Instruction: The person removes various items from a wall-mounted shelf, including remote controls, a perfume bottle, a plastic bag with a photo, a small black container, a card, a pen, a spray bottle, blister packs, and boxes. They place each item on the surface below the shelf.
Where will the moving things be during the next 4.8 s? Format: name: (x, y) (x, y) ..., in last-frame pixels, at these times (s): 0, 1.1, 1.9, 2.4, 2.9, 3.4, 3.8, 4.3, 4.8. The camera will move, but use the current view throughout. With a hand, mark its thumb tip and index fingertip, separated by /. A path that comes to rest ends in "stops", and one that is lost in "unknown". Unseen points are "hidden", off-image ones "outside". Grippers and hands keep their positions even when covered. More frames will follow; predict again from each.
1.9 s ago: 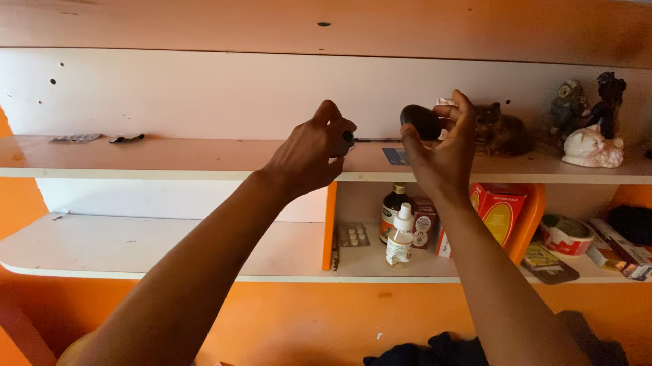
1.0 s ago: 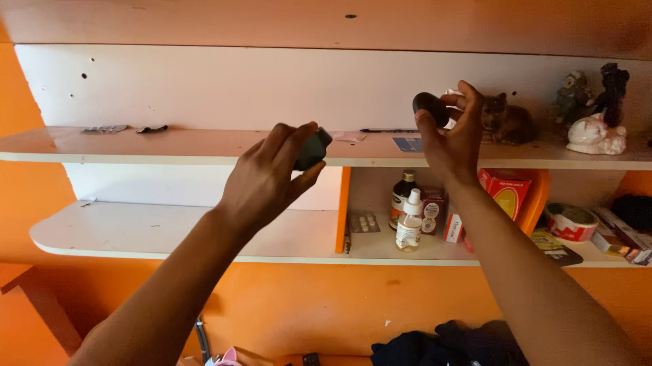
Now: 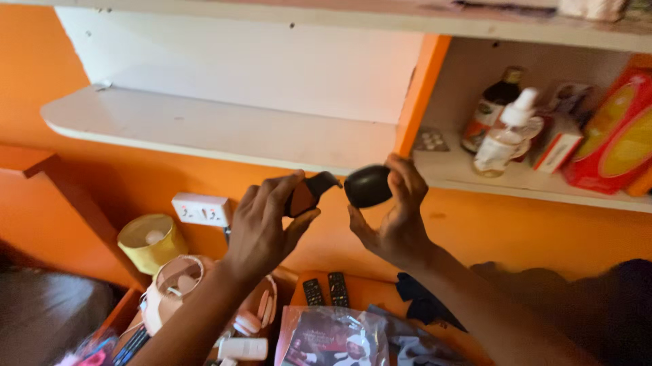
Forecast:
black smartwatch: (304, 196) (331, 301) (379, 334) (386, 329) (396, 345) (395, 350) (394, 354) (392, 361) (392, 361)
small black earbud case: (369, 186) (384, 323) (403, 337) (412, 344) (407, 347) (401, 349) (399, 353) (393, 348) outside
left hand: (316, 212)/(296, 170) (330, 315)/(321, 296) (366, 356)/(366, 333) (369, 342)/(365, 326) (366, 354)/(360, 345) (358, 356)/(356, 344) (352, 351)/(358, 347) (342, 324)/(353, 337) (367, 291)/(373, 283)
right hand: (353, 206)/(394, 174) (374, 336)/(395, 299) (420, 342)/(434, 320) (399, 349)/(414, 331) (399, 354)/(408, 334) (401, 362)/(405, 336) outside/(410, 343) (402, 353)/(406, 335) (384, 307)/(388, 289)

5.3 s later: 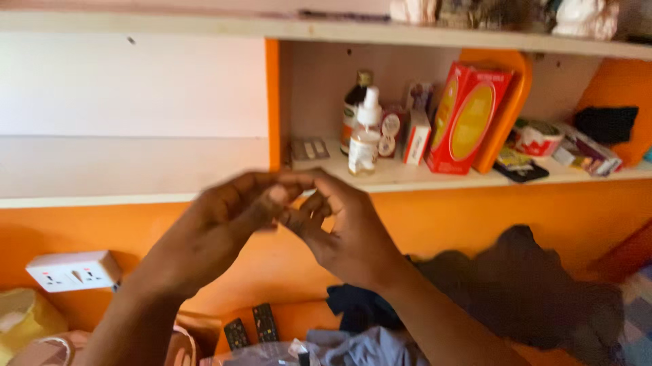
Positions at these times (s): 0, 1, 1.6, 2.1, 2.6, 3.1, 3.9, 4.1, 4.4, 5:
small white paper slip: hidden (271, 30) (271, 30) (271, 30) outside (203, 49) (190, 190) (217, 208) (230, 227) (257, 264)
left hand: (283, 194)/(301, 184) (124, 46)/(128, 51) (134, 68)/(137, 41) (132, 56)/(130, 30) (148, 59)/(137, 42) (182, 82)/(177, 68) (168, 215)/(184, 181) (173, 241)/(189, 212) (209, 266)/(216, 239) (258, 301)/(248, 296)
right hand: (278, 214)/(278, 183) (367, 15)/(371, 3) (298, 30)/(288, 12) (283, 56)/outside outside (237, 53)/(214, 40) (208, 208)/(212, 182) (253, 184)/(249, 186) (256, 188)/(249, 194) (247, 228)/(243, 231)

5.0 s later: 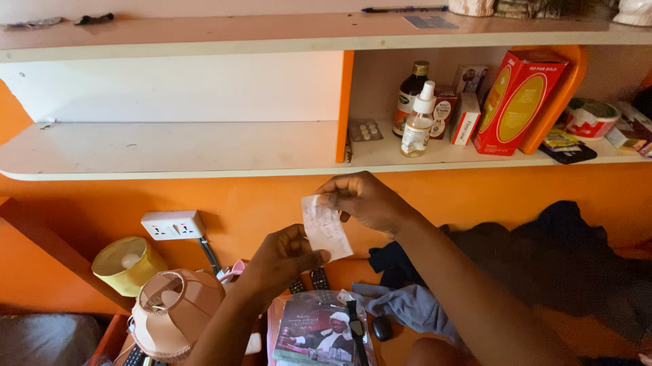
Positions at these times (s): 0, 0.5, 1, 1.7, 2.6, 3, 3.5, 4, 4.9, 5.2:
small white paper slip: (326, 228) (335, 256) (310, 247) (317, 274) (340, 313) (359, 317) (356, 317) (365, 323) stops
left hand: (329, 255)/(320, 251) (324, 257)/(323, 258) (306, 260)/(306, 256) (308, 285)/(309, 285) (328, 310)/(324, 308) (320, 310)/(317, 307) (315, 296)/(317, 299) (292, 241)/(296, 240) (327, 107)/(316, 55) (352, 75)/(330, 49)
right hand: (320, 201)/(315, 203) (315, 237)/(305, 235) (322, 239)/(318, 239) (324, 269)/(325, 270) (341, 308)/(342, 304) (356, 310)/(360, 313) (355, 304)/(368, 303) (337, 261)/(343, 251) (442, 45)/(464, 12) (428, 54)/(431, 36)

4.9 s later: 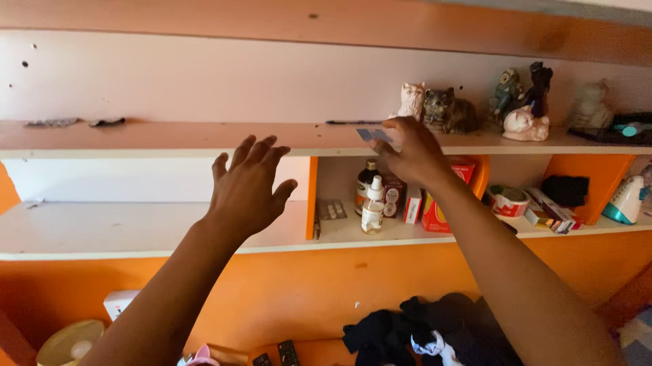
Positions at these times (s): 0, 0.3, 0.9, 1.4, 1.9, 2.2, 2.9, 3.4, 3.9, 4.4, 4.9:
blue bank card: (374, 134) (364, 138) (379, 141) (379, 128) (391, 126) (388, 124) (317, 249) (289, 297) (274, 339) outside outside
ballpoint pen: (356, 122) (356, 122) (356, 122) (351, 127) (338, 111) (320, 120) (272, 234) (255, 301) (247, 343) outside outside
left hand: (290, 184)/(283, 149) (309, 162)/(294, 143) (338, 130)/(338, 132) (331, 135)/(332, 127) (310, 124)/(309, 123) (286, 136)/(286, 139) (259, 247)/(262, 252) (248, 324)/(251, 321) outside outside outside
right hand: (373, 144)/(387, 124) (366, 148)/(368, 136) (374, 158)/(376, 135) (385, 135)/(379, 129) (401, 121)/(397, 122) (400, 116)/(397, 117) (334, 219)/(321, 231) (315, 272)/(306, 280) (301, 325)/(297, 331) outside outside

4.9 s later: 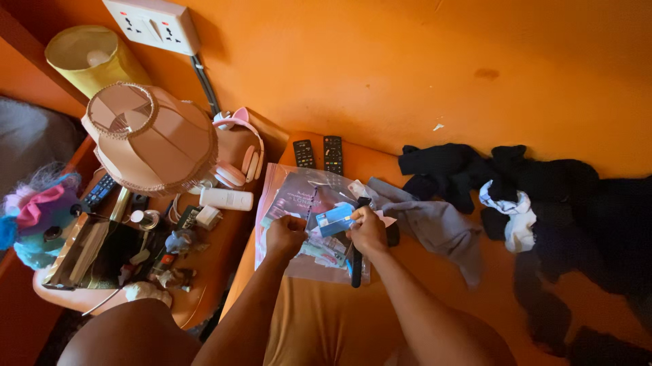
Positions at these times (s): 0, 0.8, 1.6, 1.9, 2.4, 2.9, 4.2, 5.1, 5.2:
blue bank card: (336, 220) (341, 243) (341, 243) (341, 243) hidden hidden hidden hidden hidden
ballpoint pen: (310, 208) (323, 235) (323, 235) (323, 235) hidden hidden hidden hidden hidden
left hand: (305, 235)/(302, 227) (287, 235)/(287, 222) outside/(207, 15) outside unknown
right hand: (354, 224)/(354, 217) (354, 219)/(352, 208) (306, 73)/(295, 70) outside unknown

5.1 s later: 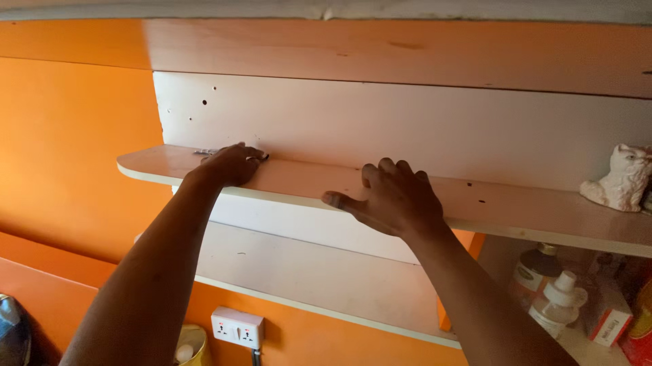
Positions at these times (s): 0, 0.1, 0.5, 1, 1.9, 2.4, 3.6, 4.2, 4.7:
dark curled blister pack: (259, 157) (260, 155) (257, 161) (260, 156) (338, 167) (357, 169) stops
silver blister pack: (208, 153) (208, 153) (208, 153) (208, 153) (208, 153) (208, 153) hidden (240, 171) (239, 174)
left hand: (254, 163)/(263, 156) (249, 164)/(262, 160) (262, 165)/(254, 162) (261, 157)/(255, 151) (335, 167)/(338, 160) (329, 166)/(326, 165) (251, 156)/(234, 147) (237, 150)/(231, 157) (238, 172)/(180, 163)
right hand: (325, 201)/(370, 193) (326, 200)/(371, 194) (325, 200)/(369, 191) (325, 200)/(371, 196) (337, 180)/(372, 138) (355, 170)/(360, 159) (357, 171)/(366, 179) (349, 172)/(373, 185) (348, 172)/(371, 186)

